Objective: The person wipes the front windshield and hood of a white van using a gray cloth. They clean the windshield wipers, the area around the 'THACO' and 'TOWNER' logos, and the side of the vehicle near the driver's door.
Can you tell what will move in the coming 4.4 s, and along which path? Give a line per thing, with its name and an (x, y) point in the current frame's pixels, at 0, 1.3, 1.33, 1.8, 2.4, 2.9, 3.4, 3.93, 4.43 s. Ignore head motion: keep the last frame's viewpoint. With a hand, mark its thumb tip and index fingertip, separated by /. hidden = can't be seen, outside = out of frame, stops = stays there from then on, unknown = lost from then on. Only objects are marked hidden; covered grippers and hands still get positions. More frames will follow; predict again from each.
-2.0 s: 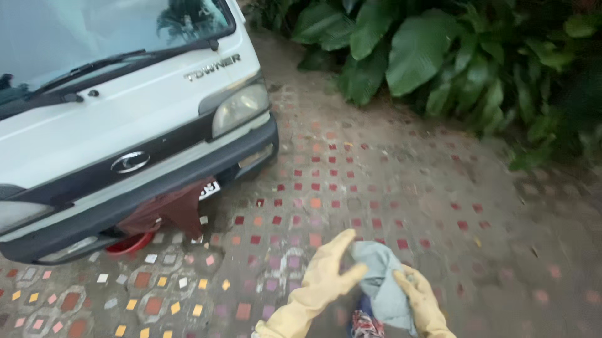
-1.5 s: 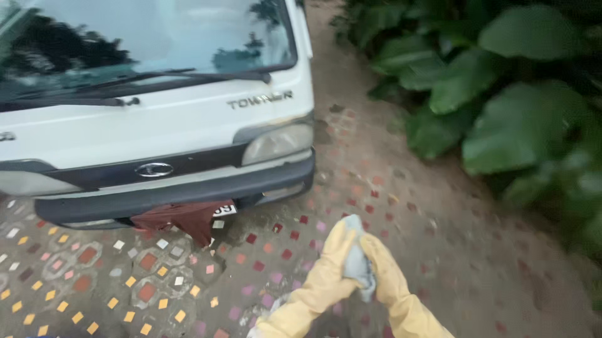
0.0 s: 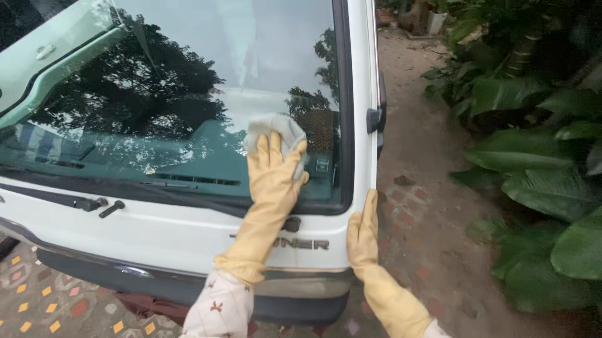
gray cleaning cloth: (277, 141) (171, 142) (185, 145) (217, 121) (289, 122) (194, 42) (204, 109) (245, 135) (360, 218)
left hand: (306, 175)/(302, 143) (203, 158)/(191, 135) (214, 161)/(209, 141) (236, 149)/(232, 128) (282, 139)/(281, 124) (224, 64)/(225, 63) (220, 133)/(211, 111) (264, 162)/(267, 138) (368, 232)/(367, 211)
right hand: (358, 213)/(371, 191) (357, 217)/(374, 196) (356, 217)/(373, 196) (357, 216)/(376, 196) (357, 217)/(376, 196) (357, 216)/(377, 195) (360, 219)/(378, 198) (360, 220)/(376, 197) (425, 234)/(405, 220)

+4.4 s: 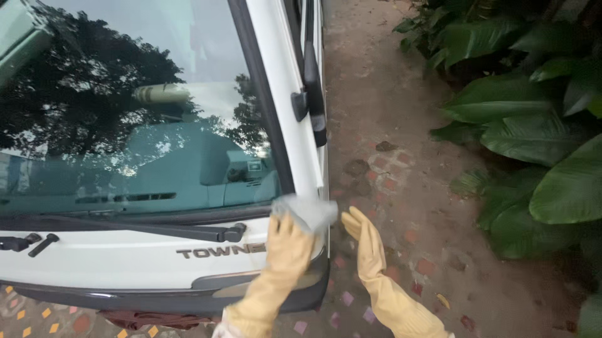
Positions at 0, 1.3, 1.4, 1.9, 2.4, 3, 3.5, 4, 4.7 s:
gray cleaning cloth: (305, 214) (387, 177) (387, 146) (332, 75) (332, 21) (339, 144) (331, 151) (341, 156) (356, 261)
left hand: (316, 226)/(310, 205) (398, 173)/(382, 158) (404, 146)/(386, 131) (333, 148)/(310, 149) (321, 151)/(315, 144) (323, 147)/(314, 145) (324, 146)/(312, 149) (375, 199)/(362, 203) (394, 284)/(371, 303)
right hand: (369, 224)/(352, 208) (384, 169)/(370, 169) (388, 126)/(382, 127) (334, 85)/(323, 69) (333, 8)/(318, 6) (339, 148)/(331, 153) (329, 162)/(320, 158) (345, 174)/(332, 178) (351, 259)/(341, 272)

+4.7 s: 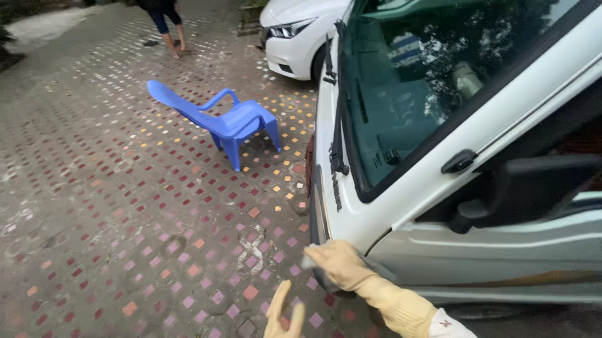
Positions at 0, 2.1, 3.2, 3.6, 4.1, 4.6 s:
gray cleaning cloth: (320, 267) (342, 223) (369, 292) (373, 242) (383, 266) (483, 277)
left hand: (302, 308)/(288, 282) (351, 237)/(337, 217) (375, 296)/(362, 272) (378, 247)/(364, 224) (392, 273)/(372, 254) (496, 270)/(495, 275)
right hand: (323, 264)/(307, 247) (548, 226)/(582, 200) outside outside outside outside

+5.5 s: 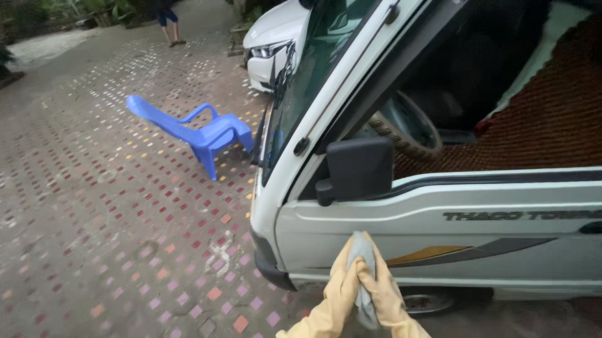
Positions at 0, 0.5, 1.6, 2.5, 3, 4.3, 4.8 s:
gray cleaning cloth: (362, 272) (455, 229) (360, 231) (349, 260) (464, 257) (371, 277) (325, 254)
left hand: (357, 261)/(352, 238) (349, 247)/(340, 221) (286, 191)/(272, 170) (283, 195)/(269, 170) (283, 192)/(268, 169) (258, 219)/(250, 196) (226, 220)/(221, 201)
right hand: (358, 264)/(367, 234) (464, 229)/(476, 207) (353, 228)/(365, 215) (335, 260)/(347, 247) (483, 250)/(509, 255) (390, 276)/(403, 272) (334, 236)/(354, 246)

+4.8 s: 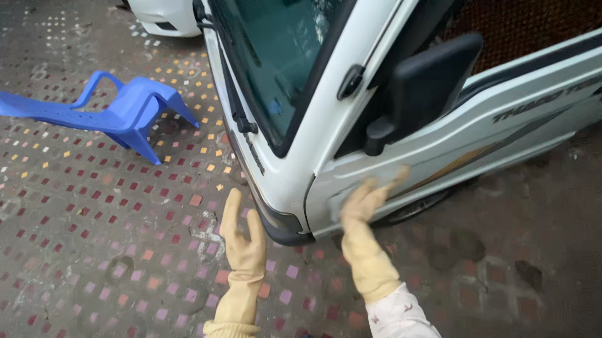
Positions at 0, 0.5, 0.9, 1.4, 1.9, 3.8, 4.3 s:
gray cleaning cloth: (362, 200) (273, 168) (258, 147) (227, 193) (188, 118) (233, 96) (219, 56)
left hand: (253, 213)/(237, 192) (219, 242)/(209, 223) (193, 251)/(196, 233) (228, 212)/(208, 183) (201, 131)/(171, 106) (231, 99)/(238, 87) (219, 65)/(215, 44)
right hand: (369, 179)/(388, 180) (263, 184)/(243, 167) (255, 157)/(253, 154) (232, 188)/(229, 172) (240, 150)/(244, 124) (356, 202)/(370, 199) (279, 137)/(302, 132)

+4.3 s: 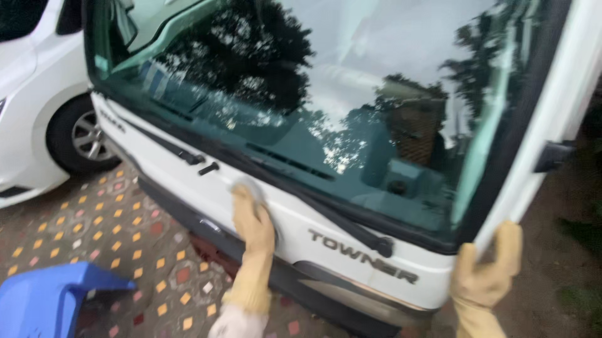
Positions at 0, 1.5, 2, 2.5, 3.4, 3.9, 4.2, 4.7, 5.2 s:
gray cleaning cloth: (253, 200) (467, 143) (410, 199) (304, 55) (349, 96) (271, 31) (464, 149) outside (429, 196)
left hand: (256, 210)/(243, 190) (456, 149)/(488, 138) (413, 222)/(431, 209) (308, 91)/(317, 63) (328, 108)/(342, 98) (278, 10)/(264, 8) (474, 145)/(460, 135) outside (417, 199)/(432, 215)
right hand: (470, 247)/(504, 228) (478, 254)/(508, 239) (476, 254)/(505, 240) (473, 249)/(501, 236) (478, 247)/(494, 241) (475, 251)/(502, 239) stops

